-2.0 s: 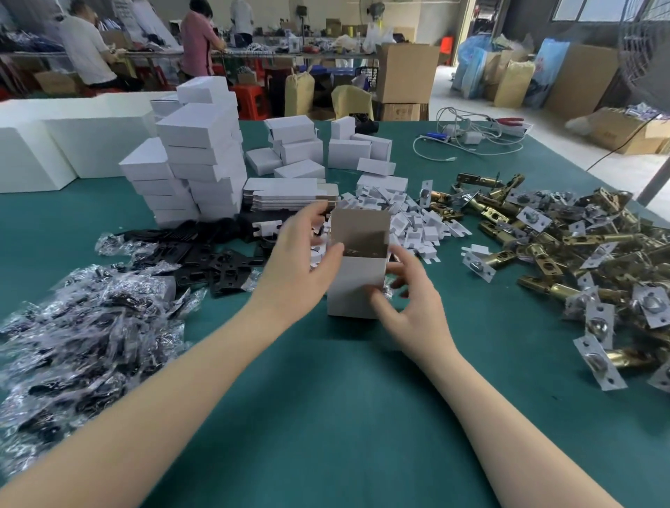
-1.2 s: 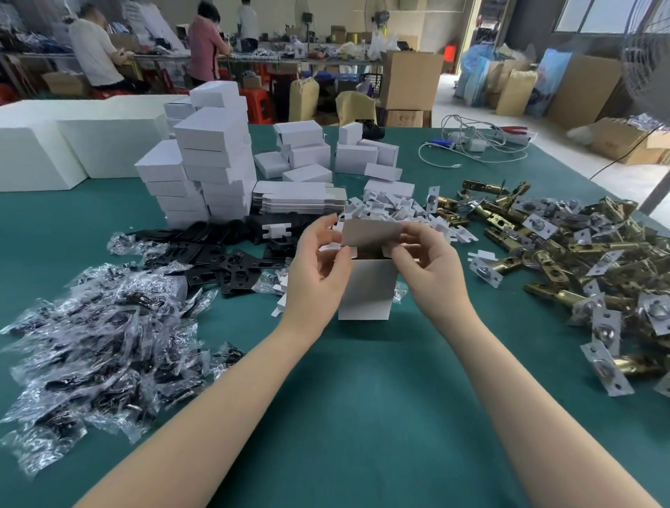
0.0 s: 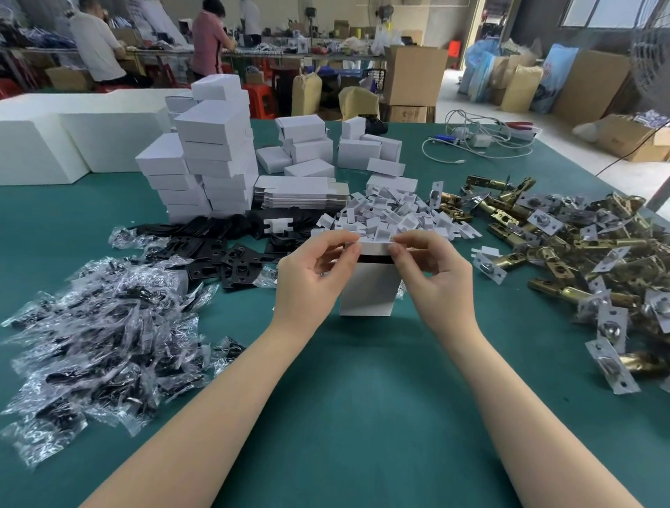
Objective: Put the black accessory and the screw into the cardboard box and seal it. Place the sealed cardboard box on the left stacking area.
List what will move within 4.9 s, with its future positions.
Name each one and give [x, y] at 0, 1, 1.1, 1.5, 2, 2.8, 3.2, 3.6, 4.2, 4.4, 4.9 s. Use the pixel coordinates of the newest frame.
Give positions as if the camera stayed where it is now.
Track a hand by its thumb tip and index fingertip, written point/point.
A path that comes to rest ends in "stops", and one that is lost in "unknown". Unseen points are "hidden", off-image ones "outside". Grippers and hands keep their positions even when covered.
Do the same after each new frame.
white cardboard box: [370, 281] [368, 282] [369, 281] [369, 282] [368, 282] [371, 277] [375, 278] [60, 26] [154, 134] stops
left hand: [356, 248]/[360, 237] [365, 251]/[365, 240] [366, 250]/[366, 239] [365, 253]/[367, 243] [360, 257]/[361, 246] [355, 269]/[361, 235] [363, 303]/[358, 268] [75, 61]/[63, 60] [130, 120]/[127, 132] [138, 127]/[140, 132] [115, 40]/[96, 7]
right hand: [391, 248]/[394, 242] [383, 252]/[388, 242] [384, 251]/[388, 243] [386, 251]/[390, 245] [387, 257]/[391, 253] [374, 283]/[388, 228] [371, 306]/[376, 269] [372, 291]/[380, 262] [369, 299]/[367, 281] [371, 299]/[367, 285] [369, 300]/[364, 291]

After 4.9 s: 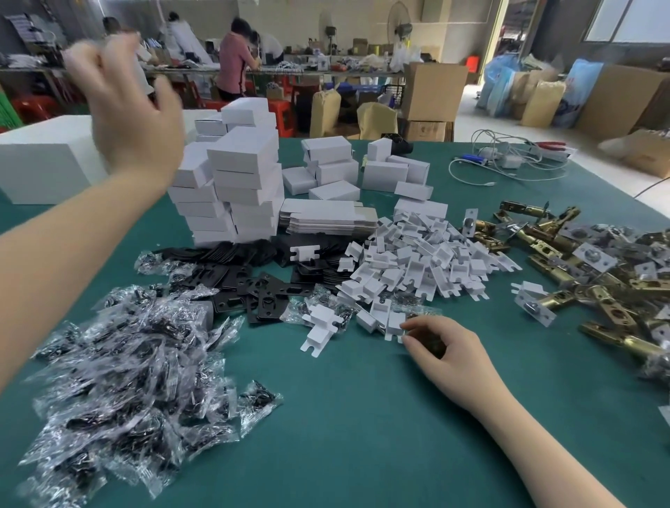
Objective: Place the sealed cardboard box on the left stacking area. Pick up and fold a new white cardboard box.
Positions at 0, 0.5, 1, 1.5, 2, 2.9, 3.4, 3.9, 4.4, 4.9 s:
white cardboard box: hidden [336, 209] [367, 140] [411, 271] [405, 264] [431, 286] [395, 301] [411, 314] [416, 309] [417, 329]
left hand: [155, 74]/[138, 41] [305, 222]/[329, 201] [343, 162]/[349, 169] [406, 313]/[403, 282] [380, 299]/[381, 266] [417, 336]/[414, 270] [386, 295]/[373, 270] [407, 311]/[407, 284] [392, 288]/[399, 280] [393, 294]/[392, 317]
right hand: [406, 342]/[401, 332] [404, 339]/[399, 331] [404, 334]/[401, 331] [435, 315]/[454, 281] [412, 327]/[414, 301] [463, 323]/[456, 284] [417, 331]/[427, 286] [440, 298]/[443, 291] [435, 301]/[422, 314] [445, 301]/[456, 334]

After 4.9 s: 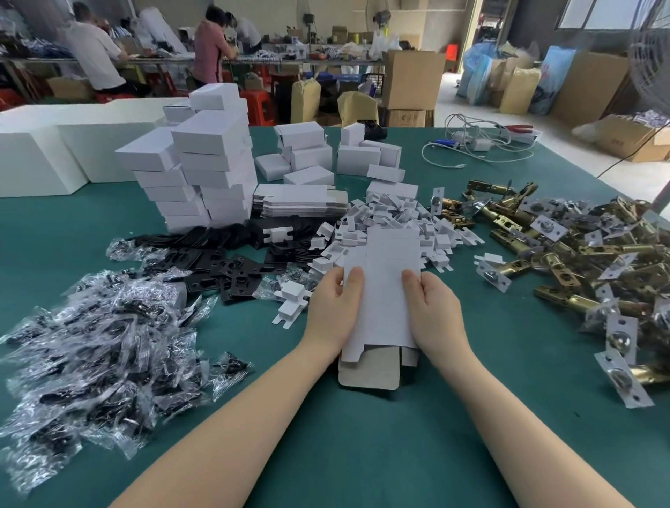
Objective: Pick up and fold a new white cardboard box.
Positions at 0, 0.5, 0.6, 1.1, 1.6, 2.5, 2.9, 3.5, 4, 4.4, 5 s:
white cardboard box: [381, 299] [383, 319] [385, 320] [369, 279] [362, 251] [367, 264] [394, 268] [369, 265] [383, 267] stops
left hand: [359, 267]/[358, 288] [358, 267]/[349, 292] [361, 269]/[350, 293] [337, 262]/[343, 278] [332, 254]/[343, 251] [351, 270]/[359, 254] [377, 296]/[377, 261] [365, 281]/[355, 270] [371, 292]/[371, 277] [380, 291]/[377, 288] [377, 295]/[385, 281]
right hand: [407, 271]/[417, 300] [419, 274]/[424, 301] [422, 270]/[422, 301] [402, 278]/[406, 309] [373, 300]/[375, 265] [378, 307]/[386, 265] [405, 280]/[413, 255] [407, 292]/[390, 272] [389, 294]/[393, 275] [398, 281]/[406, 286] [399, 284]/[417, 267]

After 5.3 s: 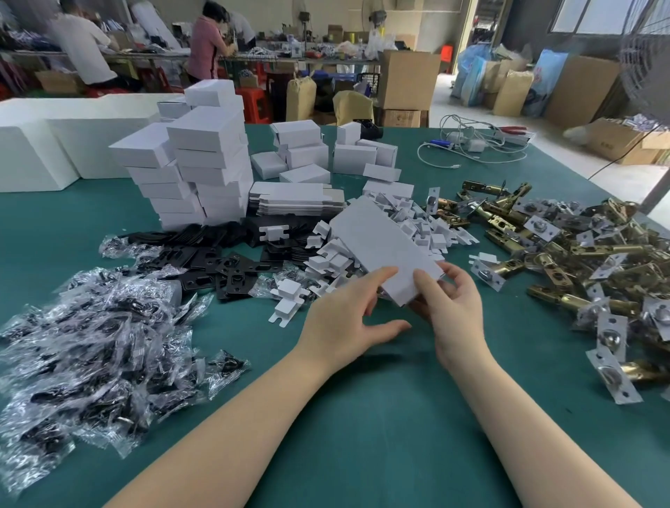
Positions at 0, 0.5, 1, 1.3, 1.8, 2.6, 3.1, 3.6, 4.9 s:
white cardboard box: [385, 251] [367, 285] [366, 285] [365, 283] [364, 277] [359, 270] [361, 270] [359, 270] [371, 278]
left hand: [407, 319]/[395, 267] [382, 316]/[369, 249] [383, 311]/[370, 247] [381, 310]/[368, 246] [376, 304]/[356, 241] [376, 297]/[342, 235] [376, 300]/[349, 234] [373, 298]/[347, 238] [379, 295]/[363, 243]
right hand: [415, 271]/[429, 263] [403, 273]/[405, 249] [404, 271]/[407, 245] [400, 274]/[401, 247] [388, 285]/[393, 258] [391, 282]/[391, 251] [395, 276]/[394, 251] [392, 280]/[394, 254] [374, 292]/[394, 240]

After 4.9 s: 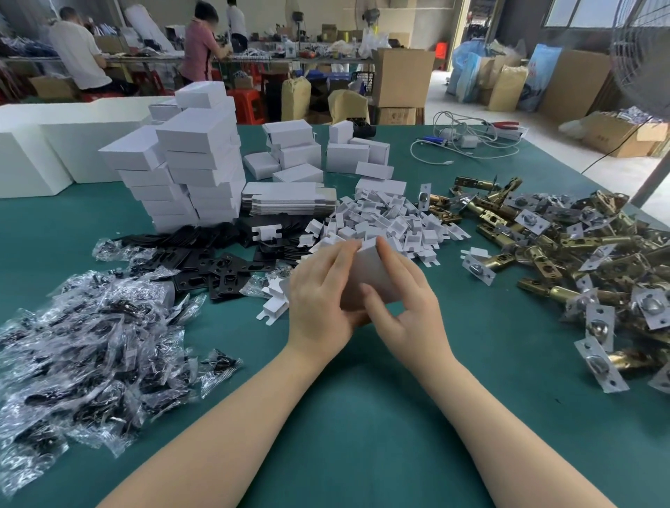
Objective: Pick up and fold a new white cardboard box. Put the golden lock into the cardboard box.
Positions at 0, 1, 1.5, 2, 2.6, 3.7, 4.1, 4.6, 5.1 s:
white cardboard box: [361, 274] [358, 252] [375, 270] [379, 277] [380, 276] [373, 272] [373, 278] [371, 279] [362, 273]
golden door latch: [497, 263] [497, 263] [497, 263] [495, 260] [492, 258] [413, 169] [371, 215] [359, 249] hidden
left hand: [369, 292]/[352, 240] [350, 267]/[303, 224] [375, 293]/[362, 269] [375, 313]/[368, 276] [374, 312]/[371, 277] [362, 304]/[353, 273] [361, 307]/[352, 277] [362, 307]/[352, 279] [357, 303]/[358, 271]
right hand: [364, 289]/[382, 236] [400, 268]/[367, 284] [393, 272]/[389, 267] [471, 233]/[466, 225] [502, 260]/[490, 247] [444, 129]/[441, 105] [381, 189]/[382, 175] [358, 241]/[359, 236] [407, 264]/[409, 241]

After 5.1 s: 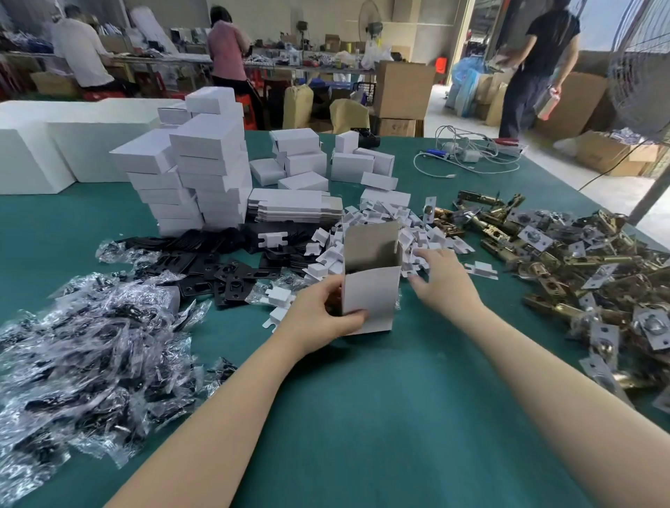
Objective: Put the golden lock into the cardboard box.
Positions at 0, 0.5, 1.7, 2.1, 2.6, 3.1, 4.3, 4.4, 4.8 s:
left hand: [366, 315]/[367, 282] [366, 314]/[369, 279] [367, 315]/[370, 281] [365, 314]/[370, 281] [367, 314]/[370, 280] [366, 315]/[368, 281] [328, 224]/[333, 222] [273, 180]/[277, 170] [241, 266]/[234, 251]
right hand: [414, 276]/[415, 253] [401, 263]/[398, 243] [401, 269]/[407, 255] [402, 272]/[396, 259] [415, 279]/[407, 268] [413, 273]/[408, 263] [362, 323]/[375, 287] stops

